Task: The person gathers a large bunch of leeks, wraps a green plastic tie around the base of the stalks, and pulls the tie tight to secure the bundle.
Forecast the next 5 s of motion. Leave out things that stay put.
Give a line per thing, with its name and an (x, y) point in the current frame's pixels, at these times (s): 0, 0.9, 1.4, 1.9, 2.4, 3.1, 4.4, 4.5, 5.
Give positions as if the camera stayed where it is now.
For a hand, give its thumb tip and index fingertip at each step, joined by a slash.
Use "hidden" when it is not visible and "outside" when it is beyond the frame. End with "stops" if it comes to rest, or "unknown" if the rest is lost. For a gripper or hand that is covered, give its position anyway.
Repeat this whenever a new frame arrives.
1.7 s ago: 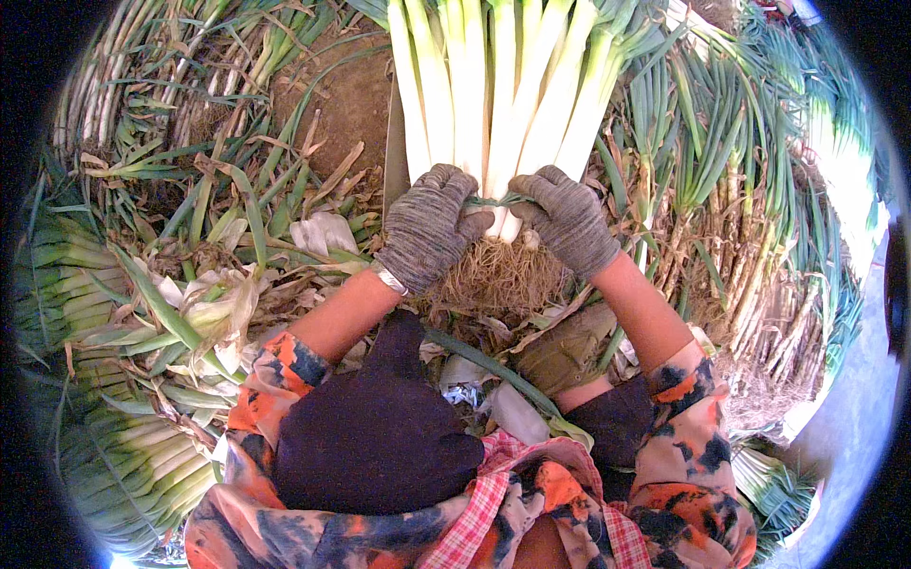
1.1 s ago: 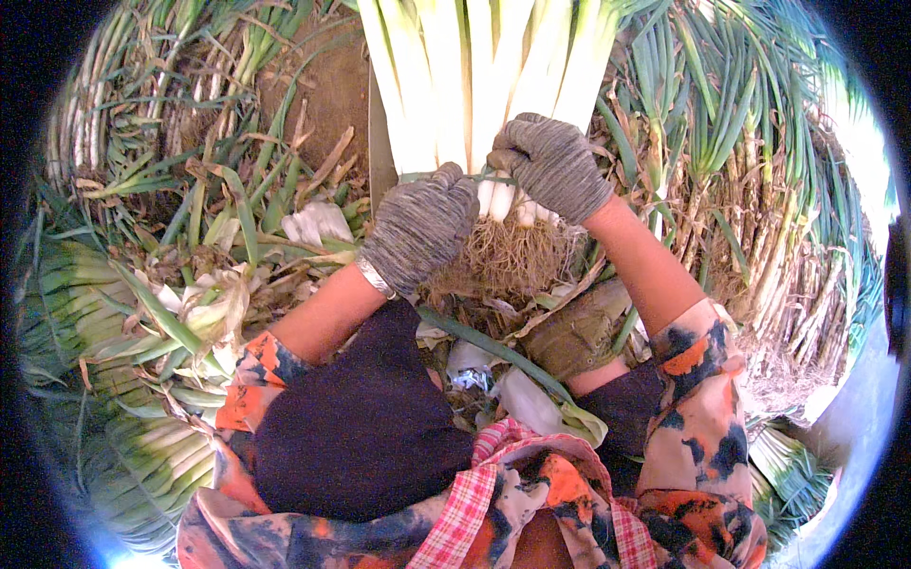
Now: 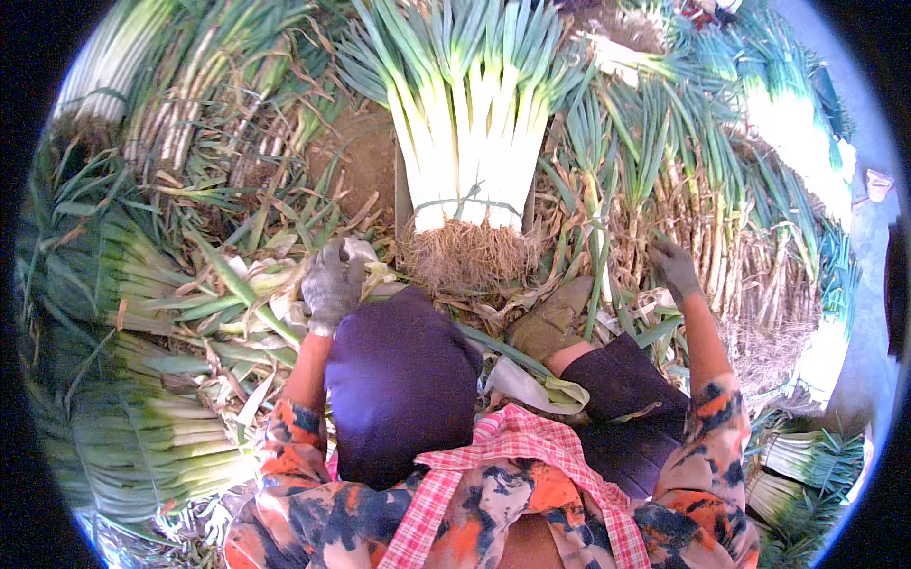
large bunch of leeks: (467, 121) (467, 121) (466, 117) (441, 103) (446, 104) (452, 105) (477, 127) (470, 132) (476, 119)
green plastic tie: (467, 201) (467, 201) (467, 201) (457, 201) (463, 219) (470, 240) (467, 299) (467, 305) (461, 283)
left hand: (356, 261)/(339, 243) (311, 378)/(322, 354) (326, 384)/(320, 372) (341, 403)/(333, 394) (347, 446)/(341, 437) (368, 291)/(365, 288) (490, 84)/(470, 106) (471, 92)/(448, 109) (497, 70)/(505, 65)
right hand: (652, 250)/(652, 242) (645, 196)/(650, 180) (519, 56)/(534, 47) (490, 37)/(501, 10) unknown

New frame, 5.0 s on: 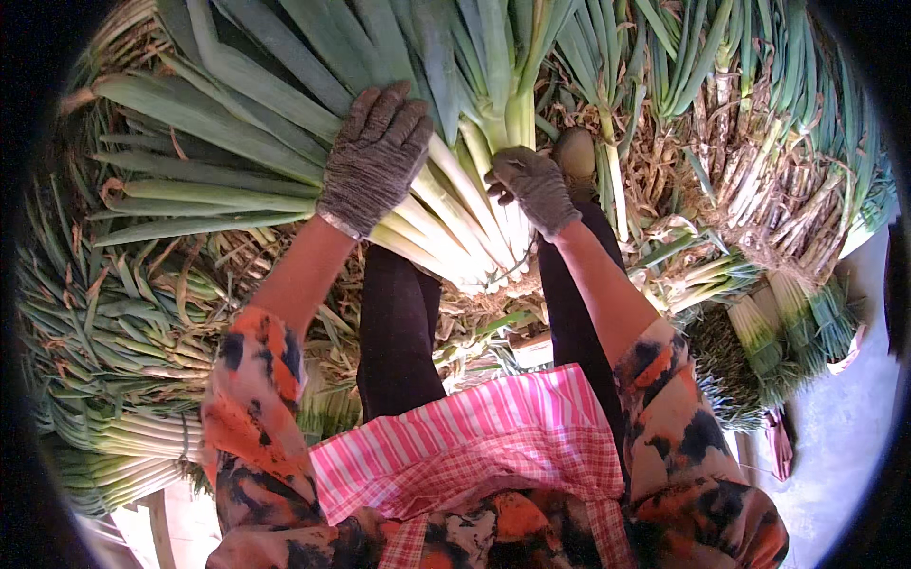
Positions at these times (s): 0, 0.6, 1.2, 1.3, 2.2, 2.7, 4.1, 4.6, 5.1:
large bunch of leeks: (434, 149) (425, 140) (432, 145) (428, 144) (439, 151) (451, 144) (416, 118) (401, 109) (421, 116)
green plastic tie: (501, 275) (495, 280) (498, 285) (497, 285) (492, 285) (473, 290) (481, 283) (474, 279) (466, 284)
left hand: (434, 149)/(441, 127) (410, 201)/(422, 180) (415, 178)/(428, 144) (413, 178)/(426, 148) (403, 21)/outside (447, 160)/(447, 144) (464, 116)/(456, 98) unknown
right hand: (490, 172)/(486, 164) (474, 200)/(497, 192) (484, 201)/(501, 186) (461, 196)/(477, 181) (494, 191)/(499, 171) (488, 173)/(490, 154) (467, 130)/(491, 91) (469, 124)/(492, 94) (467, 116)/(493, 86)

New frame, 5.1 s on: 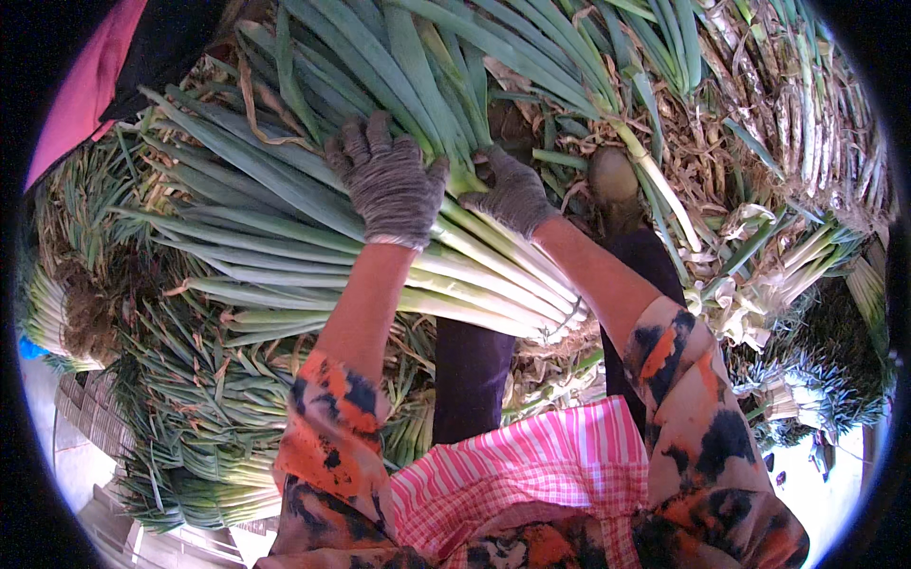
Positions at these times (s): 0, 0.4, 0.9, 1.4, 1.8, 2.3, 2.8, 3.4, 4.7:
large bunch of leeks: (413, 220) (415, 216) (424, 210) (409, 240) (392, 235) (401, 242) (398, 239) (396, 245) (453, 214)
green plastic tie: hidden hidden hidden hidden hidden hidden hidden (413, 171) (644, 183)
left hand: (434, 151)/(410, 144) (384, 134)/(368, 135) (505, 107)/(485, 86) (443, 182)/(435, 174) (480, 160)/(479, 137) (401, 108)/(393, 104) (409, 103)/(402, 91) (424, 128)/(403, 97) (427, 262)/(440, 248)
right hand: (461, 197)/(477, 154) (460, 201)/(476, 160) (467, 192)/(472, 161) (457, 246)/(457, 214) (435, 189)/(433, 166) (475, 101)/(485, 75) (446, 94)/(448, 91) (388, 259)/(392, 223) (493, 139)/(476, 136)

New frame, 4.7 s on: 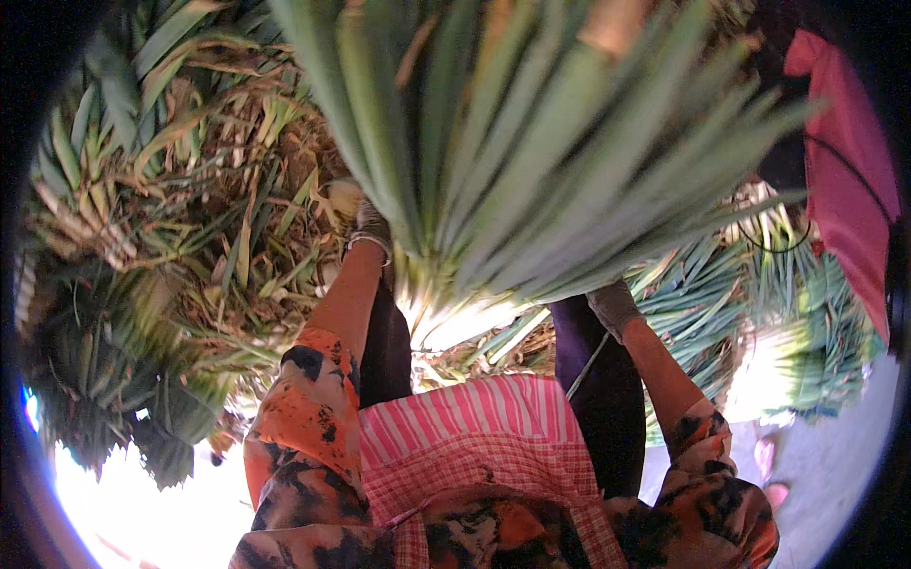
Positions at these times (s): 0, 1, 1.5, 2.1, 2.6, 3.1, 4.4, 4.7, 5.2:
large bunch of leeks: (484, 228) (521, 223) (522, 231) (516, 228) (529, 234) (533, 245) (548, 230) (551, 241) (563, 232)
green plastic tie: (588, 366) (409, 117) (409, 117) (409, 117) (409, 117) (429, 134) (479, 188) (481, 214) (447, 263)
left hand: (371, 178)/(382, 178) (449, 181)/(441, 166) (501, 202)/(454, 188) (502, 207)/(461, 194) (401, 146)/(411, 144) (394, 125)/(408, 123) (551, 316)/(526, 304) (552, 288)/(549, 271) (537, 272)/(522, 270)
right hand: (587, 288)/(583, 271) (424, 149)/(447, 135) (491, 199)/(491, 160) (486, 123)/(517, 110) (499, 124)/(530, 120) (494, 123)/(520, 114) (487, 110)/(505, 106) (415, 130)/(426, 107) (561, 225)/(561, 212)

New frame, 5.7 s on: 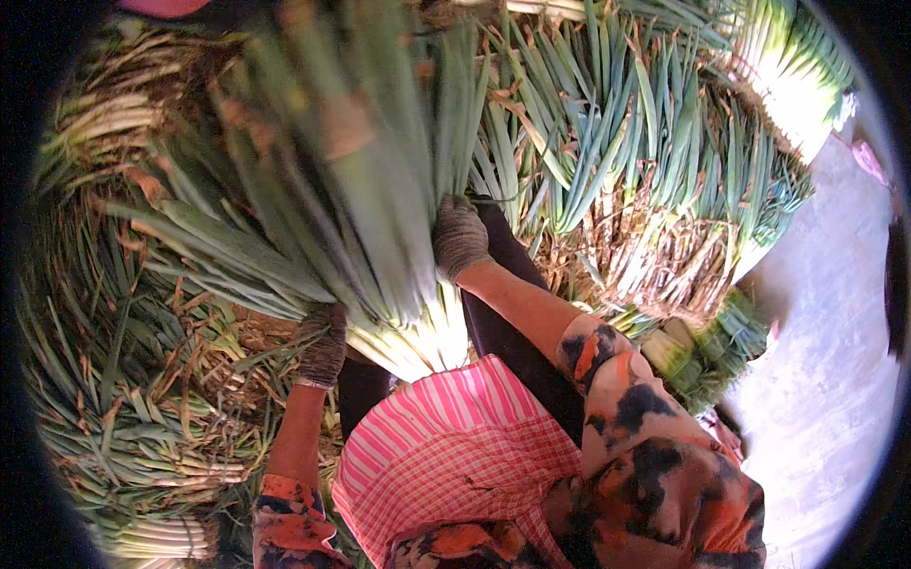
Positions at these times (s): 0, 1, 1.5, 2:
large bunch of leeks: (384, 249) (362, 269) (345, 277) (352, 285)
green plastic tie: (319, 365) (297, 372) (324, 376) (316, 402)
left hand: (340, 310)/(335, 315) (340, 330)/(342, 333) (325, 313)/(330, 329) (340, 342)/(330, 360)
right hand: (443, 229)/(449, 200) (429, 321)/(423, 303) (450, 316)/(439, 298) (404, 324)/(404, 318)

